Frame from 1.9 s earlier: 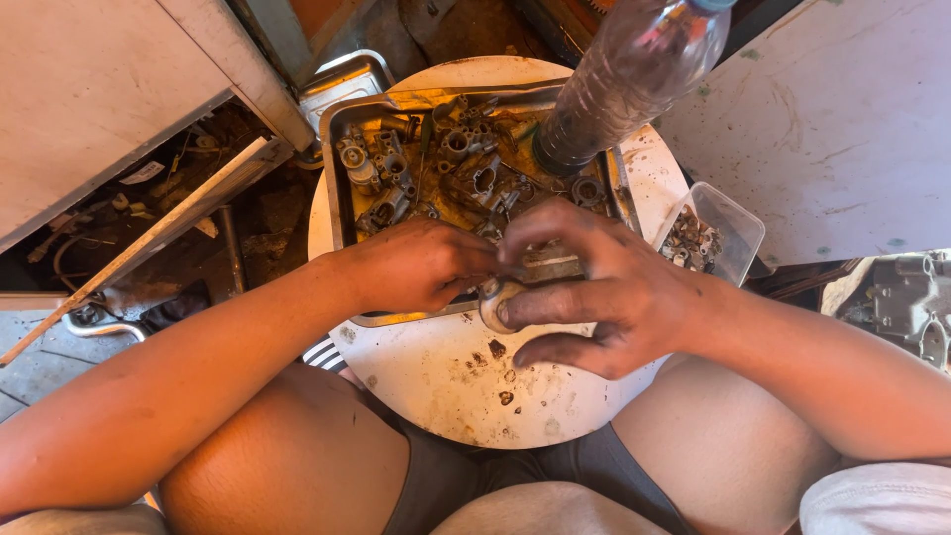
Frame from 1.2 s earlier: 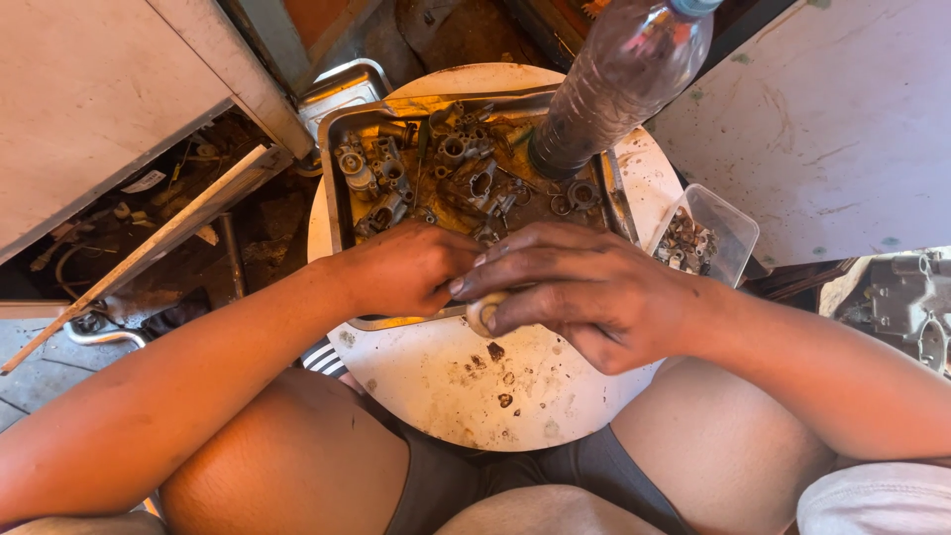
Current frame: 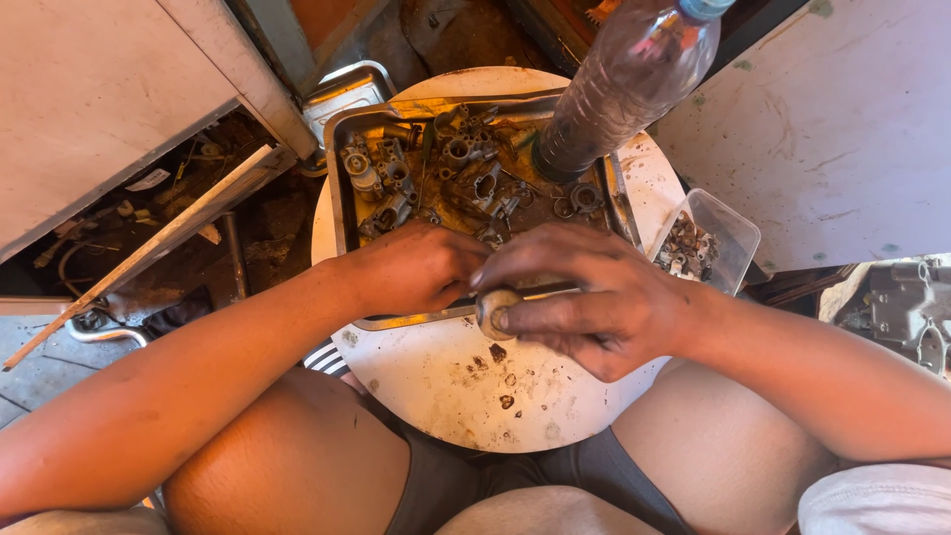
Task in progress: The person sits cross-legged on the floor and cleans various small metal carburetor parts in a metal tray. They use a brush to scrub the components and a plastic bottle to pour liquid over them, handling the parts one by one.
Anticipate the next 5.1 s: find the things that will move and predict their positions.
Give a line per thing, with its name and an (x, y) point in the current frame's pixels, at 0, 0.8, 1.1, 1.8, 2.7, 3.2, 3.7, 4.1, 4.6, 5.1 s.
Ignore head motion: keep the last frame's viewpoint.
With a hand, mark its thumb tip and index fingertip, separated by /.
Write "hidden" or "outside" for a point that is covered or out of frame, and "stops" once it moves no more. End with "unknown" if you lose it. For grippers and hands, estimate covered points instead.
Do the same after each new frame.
screwdriver with black and yellow handle: (495, 311) (505, 301) (494, 297) (419, 144) (435, 157) (481, 144) (477, 114) (474, 109) (502, 139) (458, 126)
small metal valve fitting: hidden hidden hidden hidden (518, 277) (551, 217) (526, 219) (519, 217) (523, 245) (505, 225)
left hand: (467, 285)/(479, 286) (468, 280)/(469, 277) (458, 277)/(471, 276) (451, 204)/(468, 207) (453, 215)/(451, 223) (479, 250)/(483, 239) (515, 235)/(476, 211) (511, 230)/(468, 217) (506, 251)/(471, 239) (475, 227)/(447, 224)
right hand: (529, 337)/(497, 326) (530, 335)/(506, 326) (539, 303)/(504, 315) (505, 296)/(477, 251) (508, 300)/(491, 268) (570, 225)/(542, 180) (547, 232)/(538, 195) (535, 232)/(530, 202) (541, 224)/(525, 223) (563, 249)/(550, 239)

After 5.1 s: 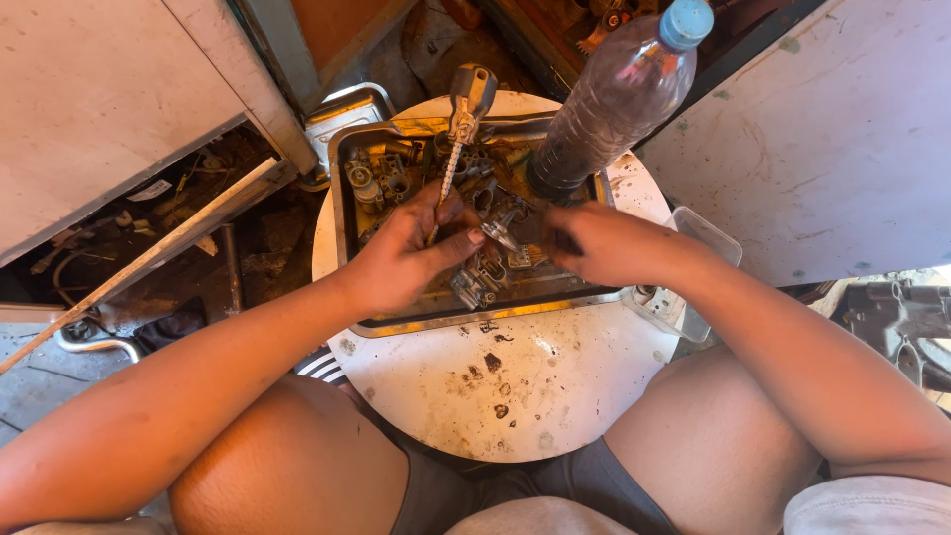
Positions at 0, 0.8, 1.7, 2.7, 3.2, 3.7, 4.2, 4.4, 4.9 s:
screwdriver with black and yellow handle: (459, 140) (429, 139) (469, 155) (478, 173) (511, 169) (503, 150) (486, 133) (479, 123) (479, 129)
small metal valve fitting: (501, 232) (488, 216) (537, 215) (572, 244) (548, 237) (543, 235) (535, 235) (551, 223) (550, 227)
left hand: (473, 234)/(446, 230) (477, 221)/(450, 219) (488, 234)/(466, 228) (487, 305)/(458, 244) (508, 268)/(488, 250) (499, 237)/(482, 241) (495, 232)/(477, 241) (500, 221)/(477, 230) (495, 221)/(475, 234)
right hand: (554, 258)/(543, 249) (566, 262)/(577, 252) (549, 229)/(534, 185) (587, 267)/(553, 243) (563, 256)/(553, 229) (549, 253)/(536, 211) (533, 250)/(526, 227) (543, 236)/(533, 217) (546, 242)/(551, 204)

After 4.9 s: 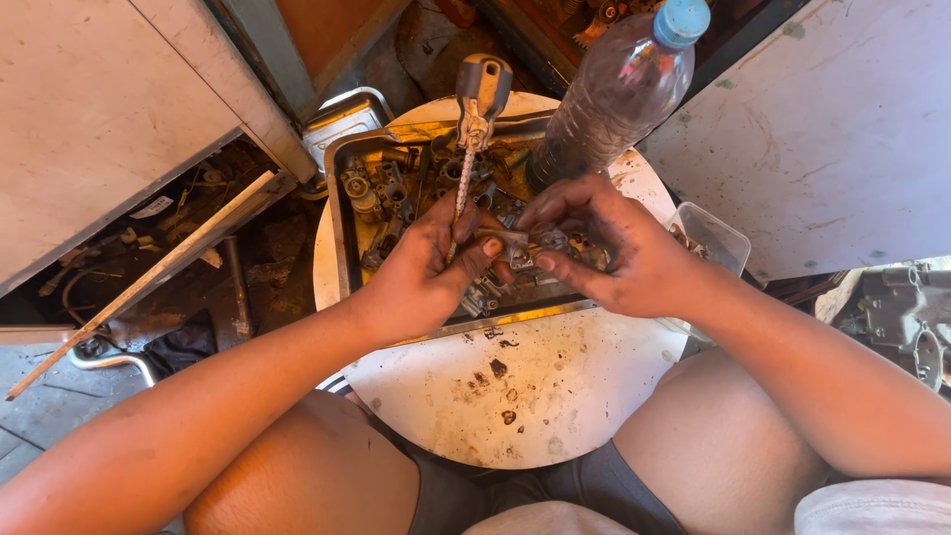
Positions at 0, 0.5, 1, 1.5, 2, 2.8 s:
screwdriver with black and yellow handle: (471, 143) (455, 134) (475, 164) (513, 179) (487, 167) (461, 159)
small metal valve fitting: (548, 241) (570, 241) (574, 229) hidden hidden hidden
small flat metal bracket: (505, 238) (487, 233) (490, 251) (510, 294) (511, 288) (504, 249)
left hand: (492, 236)/(472, 251) (493, 219)/(471, 231) (480, 245)/(465, 238) (501, 282)/(480, 280) (503, 278)/(467, 274) (499, 255)/(467, 246)
right hand: (544, 256)/(548, 218) (545, 251)/(544, 236) (550, 237)/(548, 223) (541, 274)/(532, 256) (564, 289)/(572, 273) (548, 286)/(524, 235)

